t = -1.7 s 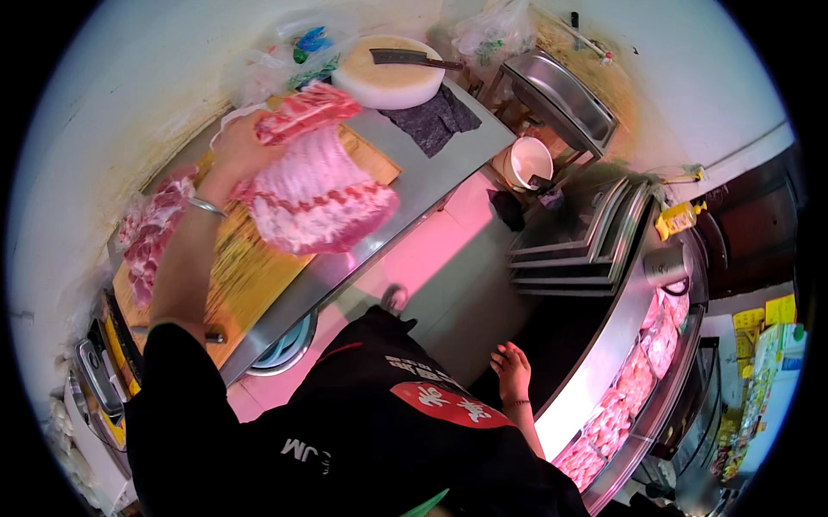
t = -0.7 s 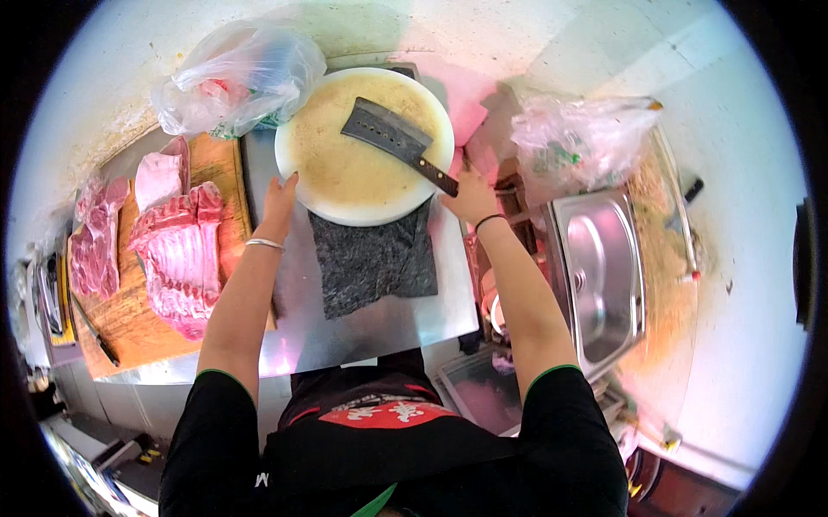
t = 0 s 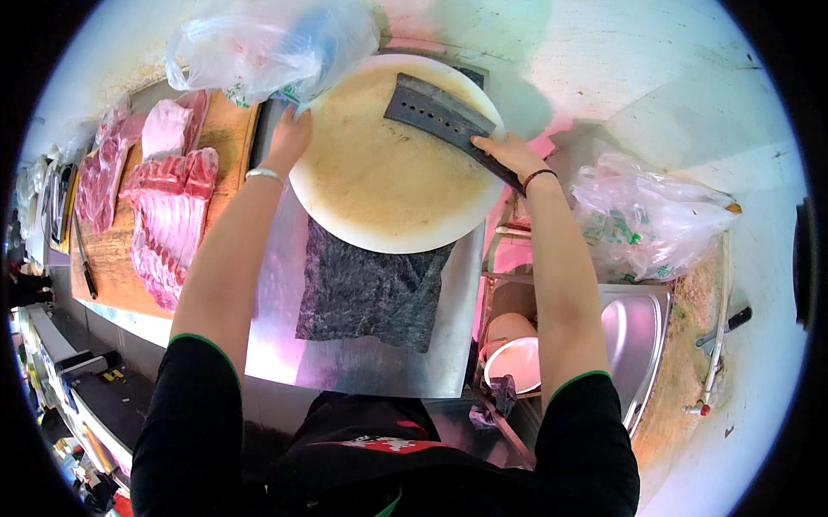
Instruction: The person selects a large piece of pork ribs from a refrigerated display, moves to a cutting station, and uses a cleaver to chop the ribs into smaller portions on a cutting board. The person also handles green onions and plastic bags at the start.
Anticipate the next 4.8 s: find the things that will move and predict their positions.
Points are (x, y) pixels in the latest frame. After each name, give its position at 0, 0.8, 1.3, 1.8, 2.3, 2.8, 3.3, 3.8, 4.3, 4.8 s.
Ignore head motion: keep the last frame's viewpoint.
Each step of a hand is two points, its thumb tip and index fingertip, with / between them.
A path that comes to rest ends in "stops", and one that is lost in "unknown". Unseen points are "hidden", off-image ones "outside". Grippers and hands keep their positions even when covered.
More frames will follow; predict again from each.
round white chopping block: (396, 153) (393, 155) (397, 155) (393, 173) (384, 201) (377, 262) (374, 276) (378, 288) (378, 284) (366, 305)
cleaver with perforated dark blade: (449, 124) (445, 141) (443, 94) (437, 107) (416, 140) (410, 203) (400, 207) (414, 228) (426, 239) (422, 276)
dark gray cloth: (371, 287) (371, 287) (371, 287) (371, 287) (374, 331) (369, 385) (374, 389) (381, 384) (326, 170) (332, 170)
left hand: (307, 111)/(291, 110) (299, 121)/(293, 121) (326, 86)/(312, 85) (313, 108)/(300, 111) (295, 148)/(286, 152) (277, 231)/(271, 215) (268, 269)/(257, 250) (275, 281)/(261, 258) (280, 303)/(257, 283) (269, 342)/(244, 316)
right hand: (474, 142)/(485, 141) (471, 175)/(488, 171) (470, 142)/(498, 125) (457, 156)/(496, 131) (440, 183)/(476, 149) (439, 256)/(472, 221) (438, 268)/(468, 223) (443, 290)/(485, 248) (445, 304)/(494, 270) (446, 339)/(475, 320)

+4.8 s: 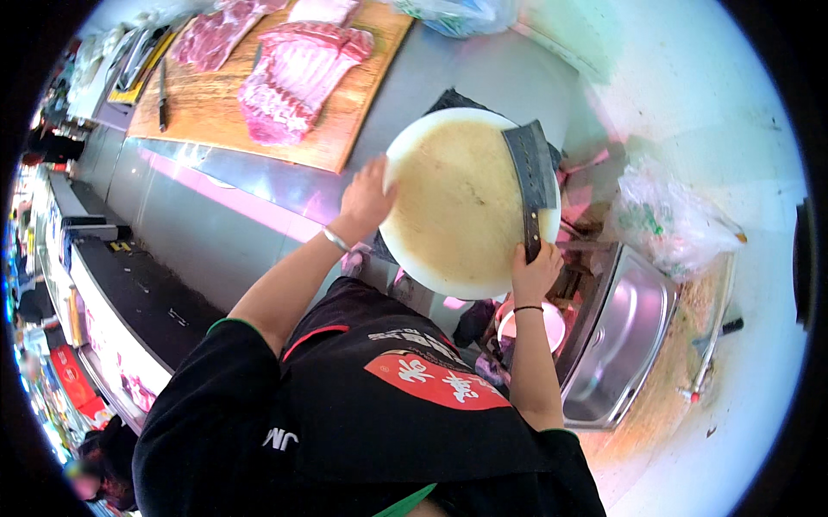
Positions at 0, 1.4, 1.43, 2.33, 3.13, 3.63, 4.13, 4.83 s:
round white chopping block: (466, 203) (454, 219) stops
cleaver with perforated dark blade: (532, 181) (467, 83) (463, 82) (475, 86) (473, 99) stops
left hand: (395, 186)/(380, 160) (133, 150)/(141, 133) (146, 157)/(154, 143) (180, 266)/(184, 257) (106, 280)/(112, 274) (72, 285)/(76, 284) (54, 257)/(53, 260) (62, 292)/(62, 300)
right hand: (520, 246)/(545, 239) (412, 101)/(431, 99) (406, 102)/(426, 99) (448, 117)/(463, 111) (190, 160)/(185, 138) (98, 218)/(94, 211) (79, 201)/(78, 199) (54, 255)/(53, 256)

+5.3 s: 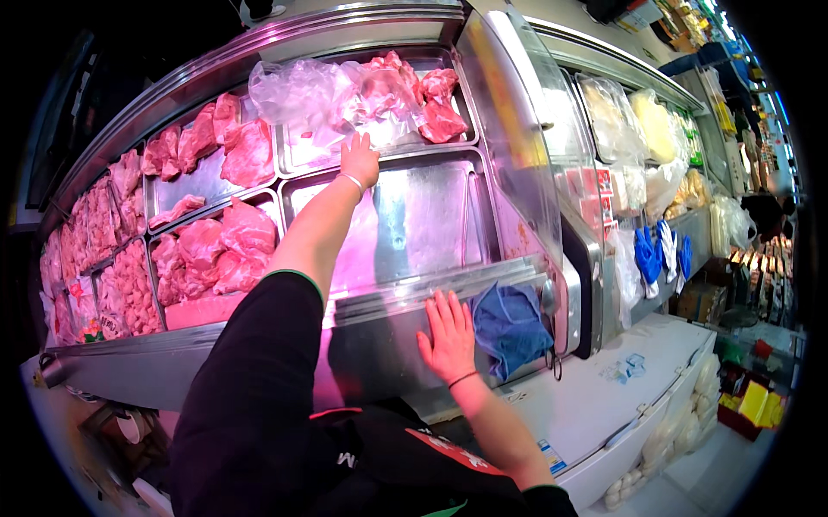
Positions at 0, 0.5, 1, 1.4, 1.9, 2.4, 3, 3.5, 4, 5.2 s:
clear plastic bag: (304, 97) (311, 100) (300, 111) (189, 226) (195, 508) outside outside outside outside outside
left hand: (372, 166)/(371, 155) (369, 142)/(373, 134) (292, 128)/(283, 124) (123, 329)/(129, 310) outside outside outside outside outside outside
right hand: (422, 333)/(431, 301) (422, 326)/(427, 298) (419, 330)/(424, 301) (420, 356)/(425, 329) outside outside outside outside outside outside

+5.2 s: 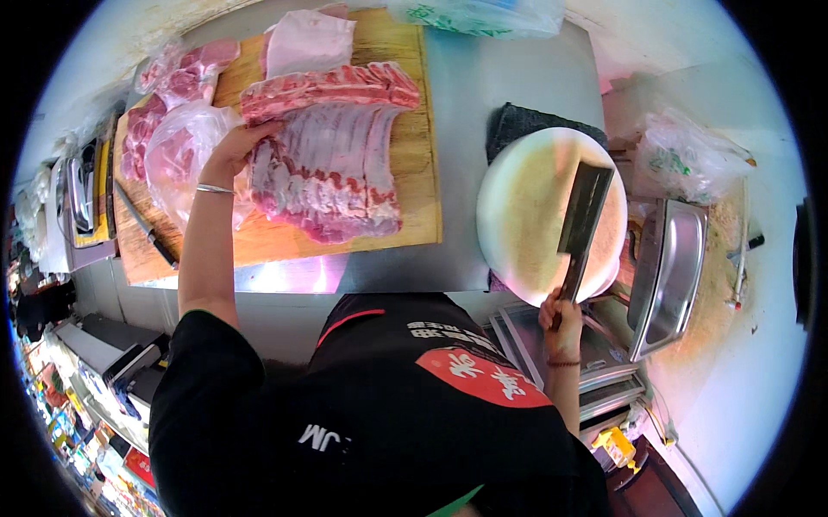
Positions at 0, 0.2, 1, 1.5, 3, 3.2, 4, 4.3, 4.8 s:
rack of pork ribs: (330, 153) (332, 152) (441, 127) (489, 170) (488, 167) (489, 163) (492, 170) stops
cleaver with perforated dark blade: (582, 226) (572, 246) (578, 241) (573, 231) (577, 224) (581, 221) (582, 224) (584, 221) (621, 224)
left hand: (279, 125)/(281, 120) (285, 137)/(285, 121) (433, 24)/(431, 13) (432, 171)/(421, 159) (560, 221)/(547, 187) (557, 219)/(541, 190) (535, 232)/(523, 196) (503, 235)/(499, 196) (443, 163)/(409, 127)
right hand: (556, 298)/(554, 293) (534, 312)/(534, 311) (568, 283)/(567, 292) (573, 279)/(575, 286) (571, 274)/(573, 278) (575, 270)/(577, 275) (572, 274)/(574, 276) (573, 270)/(575, 272) (593, 280)/(588, 284)

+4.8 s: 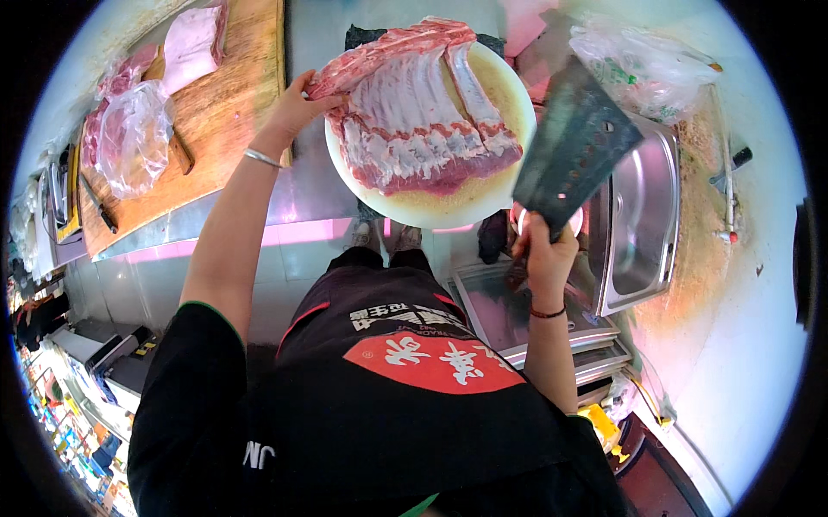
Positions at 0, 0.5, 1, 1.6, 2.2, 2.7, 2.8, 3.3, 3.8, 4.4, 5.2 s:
rack of pork ribs: (414, 110) (407, 112) (412, 111) (402, 108) (409, 101) (414, 99) (418, 93) (425, 83) (433, 92) (434, 98) (458, 75)
cleaver with perforated dark blade: (573, 153) (436, 167) (439, 183) (443, 216) (460, 195) (436, 190) (432, 161) (426, 110) (436, 127) (437, 166) (473, 83)
left hand: (338, 98)/(309, 72) (355, 102)/(323, 65) (359, 108)/(330, 69) (364, 182)/(394, 153) (374, 167)/(394, 146) (370, 157)/(383, 138) (372, 151)/(384, 133) (381, 135)/(390, 116) (390, 140)/(398, 122) (397, 152)/(401, 134) (400, 86)/(401, 51)
right hand: (529, 212)/(525, 220) (446, 216)/(453, 215) (444, 232)/(458, 235) (449, 265)/(463, 274) (455, 256)/(464, 264) (438, 244)/(447, 251) (436, 221)/(446, 228) (430, 174)/(440, 182) (438, 192)/(448, 195) (435, 217)/(444, 218) (511, 152)/(523, 154)

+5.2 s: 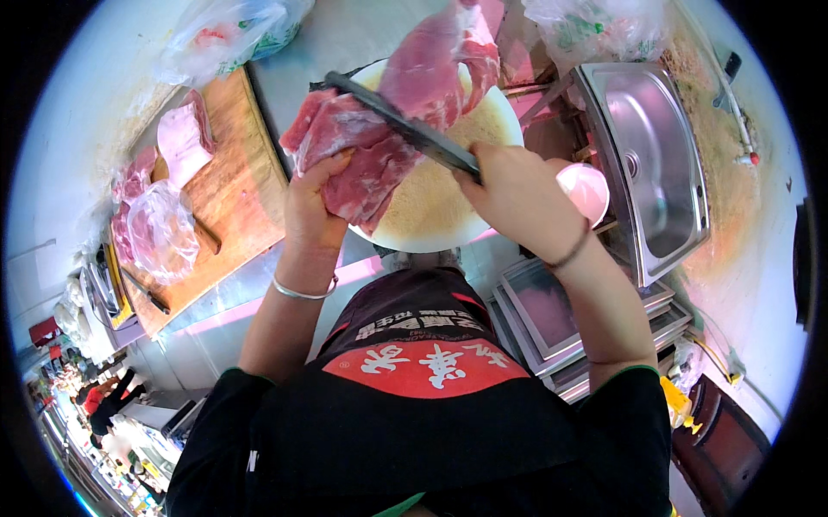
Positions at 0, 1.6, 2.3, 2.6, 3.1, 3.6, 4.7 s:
rack of pork ribs: (388, 123) (343, 180) (356, 177) (354, 176) (357, 180) (358, 187) (358, 188)
cleaver with perforated dark blade: (404, 124) (351, 172) (364, 176) (350, 168) (386, 157) (365, 170) (399, 171)
left hand: (338, 160)/(333, 122) (286, 211)/(289, 198) (324, 214)/(324, 210) (327, 212)/(323, 211) (326, 222)/(325, 222) (330, 237)/(330, 231) (332, 234)/(332, 229)
right hand: (461, 176)/(478, 170) (410, 177)/(419, 169) (418, 190)/(430, 176) (407, 176)/(419, 166) (433, 193)/(448, 184) (427, 196)/(436, 185) (446, 188)/(461, 177)

